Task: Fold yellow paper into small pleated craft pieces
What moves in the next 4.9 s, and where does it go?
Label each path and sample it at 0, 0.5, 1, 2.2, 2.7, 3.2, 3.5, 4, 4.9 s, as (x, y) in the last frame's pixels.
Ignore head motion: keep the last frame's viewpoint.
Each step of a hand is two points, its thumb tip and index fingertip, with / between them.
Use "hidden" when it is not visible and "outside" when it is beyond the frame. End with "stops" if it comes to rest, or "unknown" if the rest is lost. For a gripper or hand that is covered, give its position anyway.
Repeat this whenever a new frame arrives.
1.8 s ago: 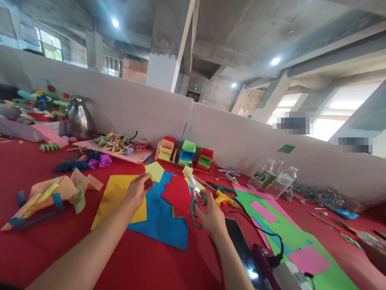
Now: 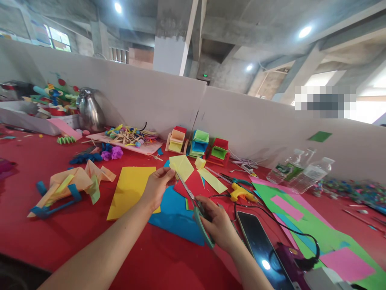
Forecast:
small pale yellow folded paper: (182, 168) (181, 168) (182, 168) (186, 171) (186, 171) (188, 174) stops
left hand: (175, 171)/(174, 172) (175, 170)/(174, 172) (176, 171)/(175, 172) (180, 175)/(179, 177) (180, 174)/(179, 177) (182, 176)/(181, 179) stops

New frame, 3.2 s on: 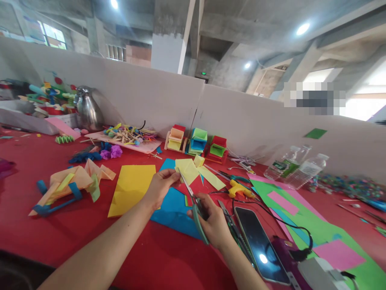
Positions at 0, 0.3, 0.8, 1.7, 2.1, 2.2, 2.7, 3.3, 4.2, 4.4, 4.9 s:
small pale yellow folded paper: (187, 171) (187, 171) (187, 171) (187, 172) (188, 173) (188, 173) (188, 174) (177, 165) (191, 194) (187, 196) (185, 198)
scissors with grey-green handles: (194, 199) (193, 199) (193, 199) (193, 199) (194, 198) (194, 198) (194, 198) (199, 202) (203, 217) stops
left hand: (181, 173)/(180, 176) (181, 173)/(180, 176) (182, 174)/(181, 176) (182, 175)/(181, 177) (183, 176)/(181, 178) (182, 175)/(181, 178) (183, 177)/(181, 178) (173, 169)/(172, 171) (193, 186)/(192, 185) (190, 185)/(188, 188) (188, 184)/(187, 189)
right hand: (190, 212)/(193, 199) (189, 211)/(192, 199) (190, 211)/(193, 199) (189, 211)/(193, 198) (190, 210)/(192, 198) (190, 210)/(192, 197) (190, 209)/(192, 197) (203, 210)/(204, 207) (195, 185)/(192, 191) (191, 189)/(188, 190) (190, 191)/(187, 189)

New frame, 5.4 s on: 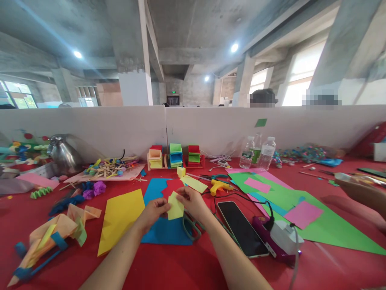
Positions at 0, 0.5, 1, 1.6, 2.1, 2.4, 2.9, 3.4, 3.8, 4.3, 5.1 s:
small pale yellow folded paper: (175, 206) (157, 186) (157, 183) (156, 180) (157, 181) (158, 181) (158, 181) (161, 183) stops
scissors with grey-green handles: (188, 221) (186, 213) (168, 205) stops
left hand: (173, 205)/(170, 208) (150, 187)/(152, 185) unknown
right hand: (178, 198)/(177, 194) (187, 214)/(188, 210) (168, 220)/(170, 204) (167, 222)/(168, 208) (168, 220)/(168, 207) stops

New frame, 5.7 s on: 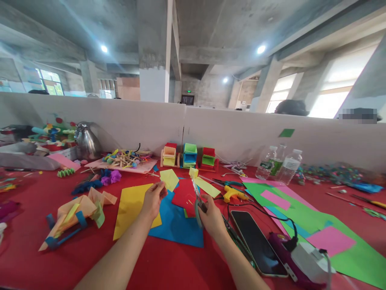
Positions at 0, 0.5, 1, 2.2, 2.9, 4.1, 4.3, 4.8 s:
small pale yellow folded paper: (169, 179) (177, 187) (180, 190) (180, 203) (181, 198) (181, 192) stops
scissors with grey-green handles: (198, 199) (194, 229) stops
left hand: (162, 181)/(164, 179) (170, 185)/(172, 184) (181, 192)/(181, 195) (183, 196)/(181, 198) (184, 196)/(185, 195) (184, 197)/(183, 199) stops
right hand: (197, 205)/(198, 197) (194, 199)/(192, 201) (185, 199)/(181, 194) (184, 200)/(182, 197) (188, 197)/(183, 193) (185, 200)/(183, 194) stops

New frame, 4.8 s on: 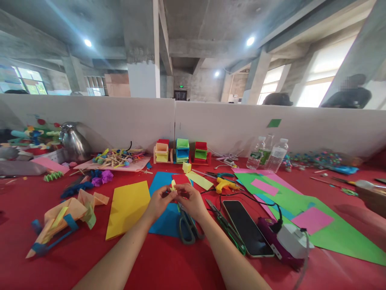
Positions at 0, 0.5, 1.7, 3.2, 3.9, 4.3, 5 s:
small pale yellow folded paper: (174, 186) (173, 188) (176, 190) (171, 190) (179, 192) (179, 196) (180, 189)
left hand: (176, 191)/(174, 195) (175, 191)/(175, 195) (174, 193)/(177, 184) (171, 191)/(174, 181) (174, 189)/(176, 180) (174, 189)/(178, 191) (173, 189)/(178, 184)
right hand: (175, 195)/(174, 188) (175, 195)/(174, 187) (181, 193)/(175, 181) (173, 198)/(168, 187) (184, 194)/(177, 185) (185, 197)/(174, 189) (176, 190)/(178, 197)

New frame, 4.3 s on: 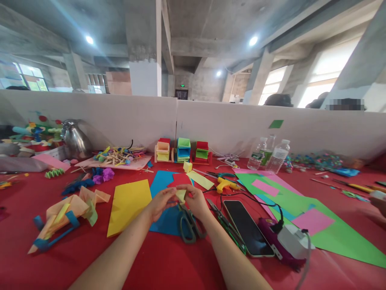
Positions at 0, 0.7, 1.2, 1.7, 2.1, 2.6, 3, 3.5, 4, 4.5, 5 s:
small pale yellow folded paper: (181, 195) (182, 188) (180, 190) (181, 189) (181, 188) (180, 188) (181, 187) (180, 185) (179, 185) (180, 183) (178, 181)
left hand: (176, 188)/(180, 190) (175, 188)/(179, 183) (175, 189)/(178, 188) (176, 192)/(178, 188) (177, 192)/(178, 185) (177, 192)/(178, 186) (177, 188)/(177, 186) (178, 190)/(177, 185) stops
right hand: (186, 196)/(176, 188) (178, 189)/(180, 196) (178, 194)/(177, 195) stops

